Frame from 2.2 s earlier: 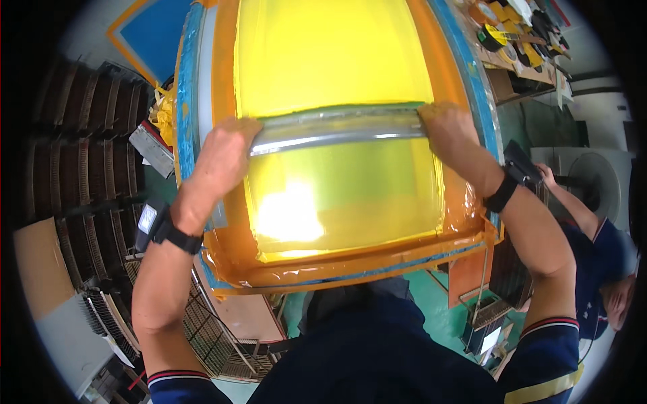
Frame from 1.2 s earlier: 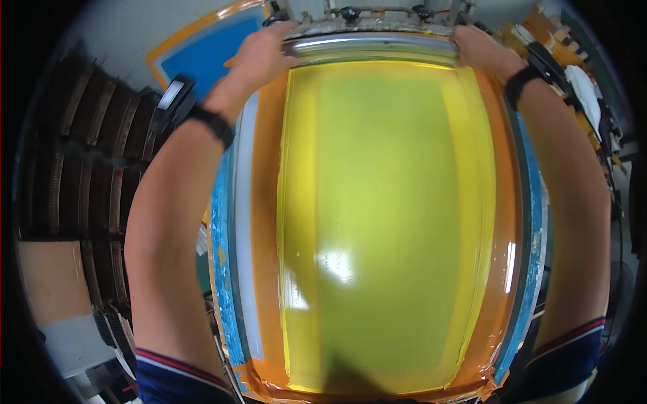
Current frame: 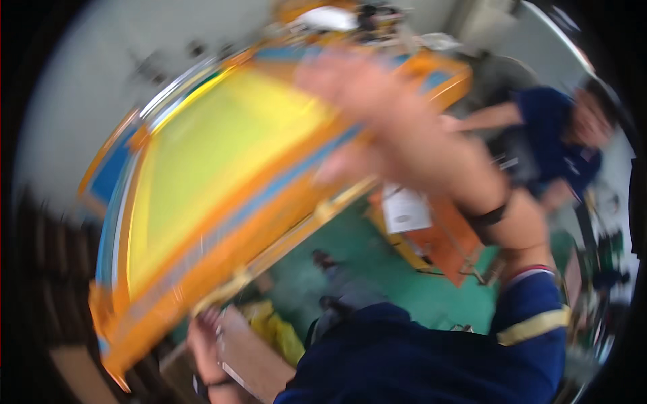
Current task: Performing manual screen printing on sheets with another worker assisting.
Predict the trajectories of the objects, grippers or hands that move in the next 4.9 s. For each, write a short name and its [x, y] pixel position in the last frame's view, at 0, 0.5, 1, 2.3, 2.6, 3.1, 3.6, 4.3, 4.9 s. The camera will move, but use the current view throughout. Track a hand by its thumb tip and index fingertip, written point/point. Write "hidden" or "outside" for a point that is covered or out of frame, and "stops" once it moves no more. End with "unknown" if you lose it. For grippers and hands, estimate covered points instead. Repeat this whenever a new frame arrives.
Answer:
orange-framed printing screen with yellow ink: [227, 157] [201, 134] [158, 96] stops
black patterned circuit sheet: hidden [243, 174] [238, 179] [197, 346] outside outside outside [222, 389] [222, 389]
left hand: [193, 314]/[204, 308] [216, 252]/[226, 251] [215, 253]/[223, 254] outside outside outside outside [237, 385]/[231, 379] [310, 312]/[302, 303]

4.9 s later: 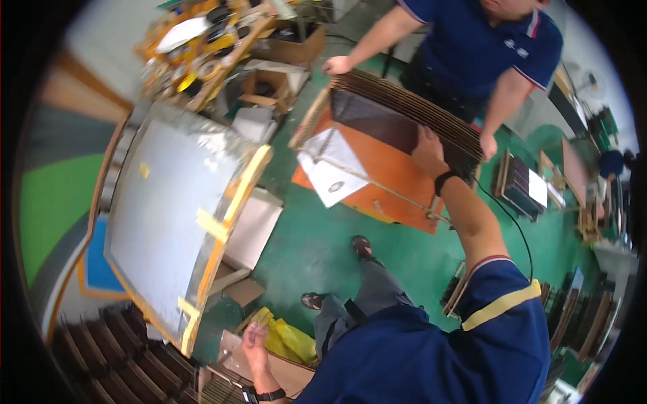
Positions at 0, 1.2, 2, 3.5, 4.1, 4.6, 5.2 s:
orange-framed printing screen with yellow ink: [56, 202] [56, 202] [56, 202] [56, 202] [56, 202] [32, 203] [144, 237]
black patterned circuit sheet: [394, 126] [273, 180] [154, 234] [149, 238] [148, 235] [77, 229] hidden
left hand: [259, 331]/[253, 323] [255, 216]/[252, 199] [226, 324]/[221, 315] [217, 308]/[199, 299] [212, 310]/[194, 303] [185, 318]/[172, 312] [224, 360]/[224, 353]
right hand: [414, 144]/[416, 126] [358, 152]/[358, 137] [175, 203]/[183, 207] [188, 223]/[177, 192] [207, 220]/[186, 204] unknown

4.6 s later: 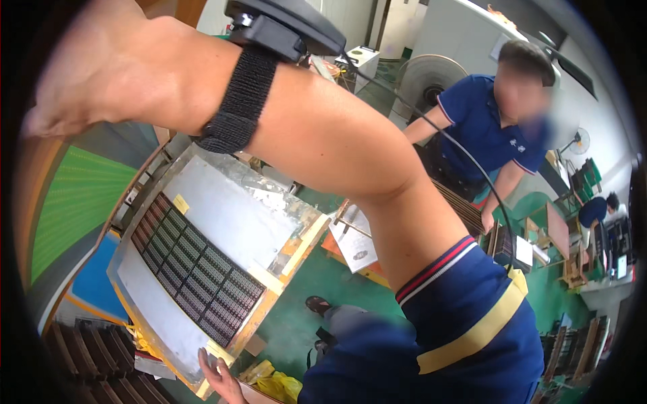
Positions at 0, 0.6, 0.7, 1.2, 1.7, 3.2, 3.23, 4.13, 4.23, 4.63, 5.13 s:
metal squeegee with green blade: hidden [105, 222] [105, 222] [119, 200] [119, 211] [231, 379] [232, 378] [180, 305] [168, 293] [142, 246] [128, 211]
orange-framed printing screen with yellow ink: [71, 197] [180, 276] [184, 272] [195, 258] [197, 264] [190, 276] stops
left hand: [221, 361]/[203, 353] [252, 402]/[252, 397] [263, 396]/[262, 392] [286, 402]/[280, 399] outside [235, 389]/[231, 380] [236, 388]/[232, 379] [169, 335]/[171, 324] [158, 325]/[160, 314] [132, 275]/[134, 267] [112, 243]/[110, 231]
right hand: [44, 133]/[71, 87] [214, 234]/[214, 219] [197, 229]/[195, 216] [139, 186]/[125, 180] [133, 195]/[127, 196] [299, 292]/[298, 293] [303, 287]/[302, 288] [243, 248]/[239, 248] [232, 239]/[228, 239] [190, 196]/[190, 197] [159, 170]/[155, 170]

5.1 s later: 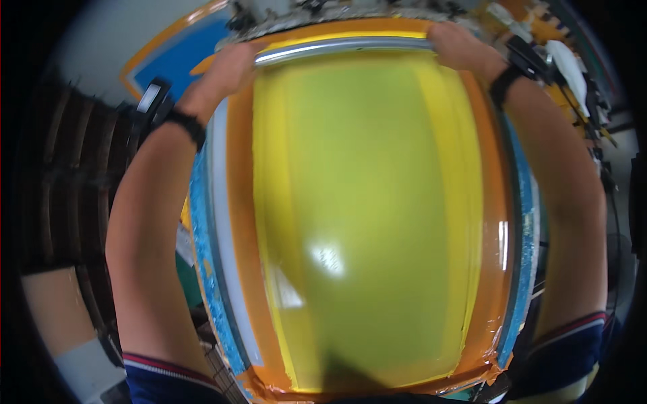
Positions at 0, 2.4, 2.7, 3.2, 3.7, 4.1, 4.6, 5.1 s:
orange-framed printing screen with yellow ink: [364, 197] hidden [305, 86] stops
black patterned circuit sheet: hidden [387, 266] [389, 271] [332, 332] [279, 338] outside [218, 402] [215, 394]
left hand: [254, 65]/[266, 43] [303, 341]/[309, 319] [299, 338]/[304, 318] [222, 365]/[240, 344] [220, 388]/[223, 375] outside outside outside

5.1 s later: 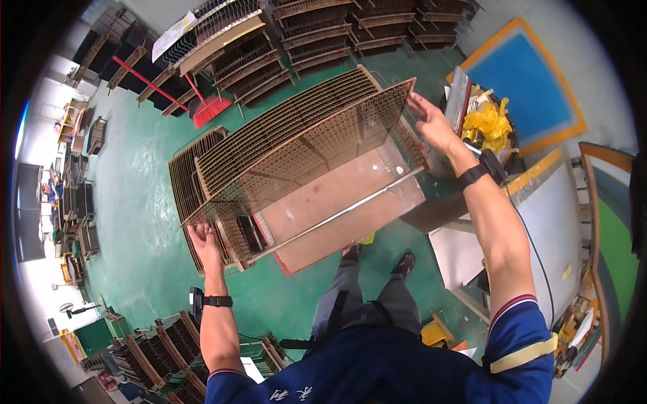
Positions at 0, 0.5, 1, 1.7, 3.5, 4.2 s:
black patterned circuit sheet: [303, 160] [296, 248] stops
black patterned circuit sheet: hidden hidden outside outside [492, 384] [488, 397]
left hand: [209, 233]/[190, 225] [242, 227]/[233, 209] [432, 243]/[435, 230] [458, 354]/[459, 345] [393, 388]/[405, 382] [409, 388]/[426, 386]
right hand: [419, 128]/[409, 92] [431, 185]/[433, 163] [460, 365]/[468, 361] outside [484, 389]/[481, 384] [481, 387]/[478, 382]

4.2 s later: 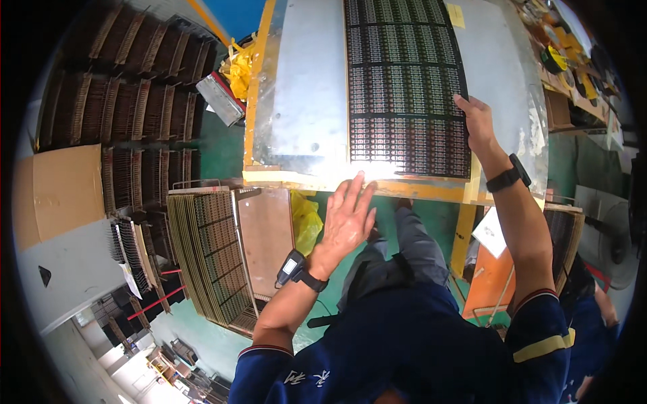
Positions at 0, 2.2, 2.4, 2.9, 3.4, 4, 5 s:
metal squeegee with green blade: hidden hidden outside outside outside outside [346, 212]
orange-framed printing screen with yellow ink: hidden outside [431, 40] [397, 36] [384, 17] [381, 39] [377, 64]
black patterned circuit sheet: [406, 76] [414, 49] hidden hidden hidden hidden hidden
left hand: [371, 207]/[372, 182] [307, 211]/[302, 180] [252, 236]/[248, 203] [295, 217]/[297, 215] [301, 229]/[299, 235] [296, 238]/[294, 229] [286, 225]/[280, 212]

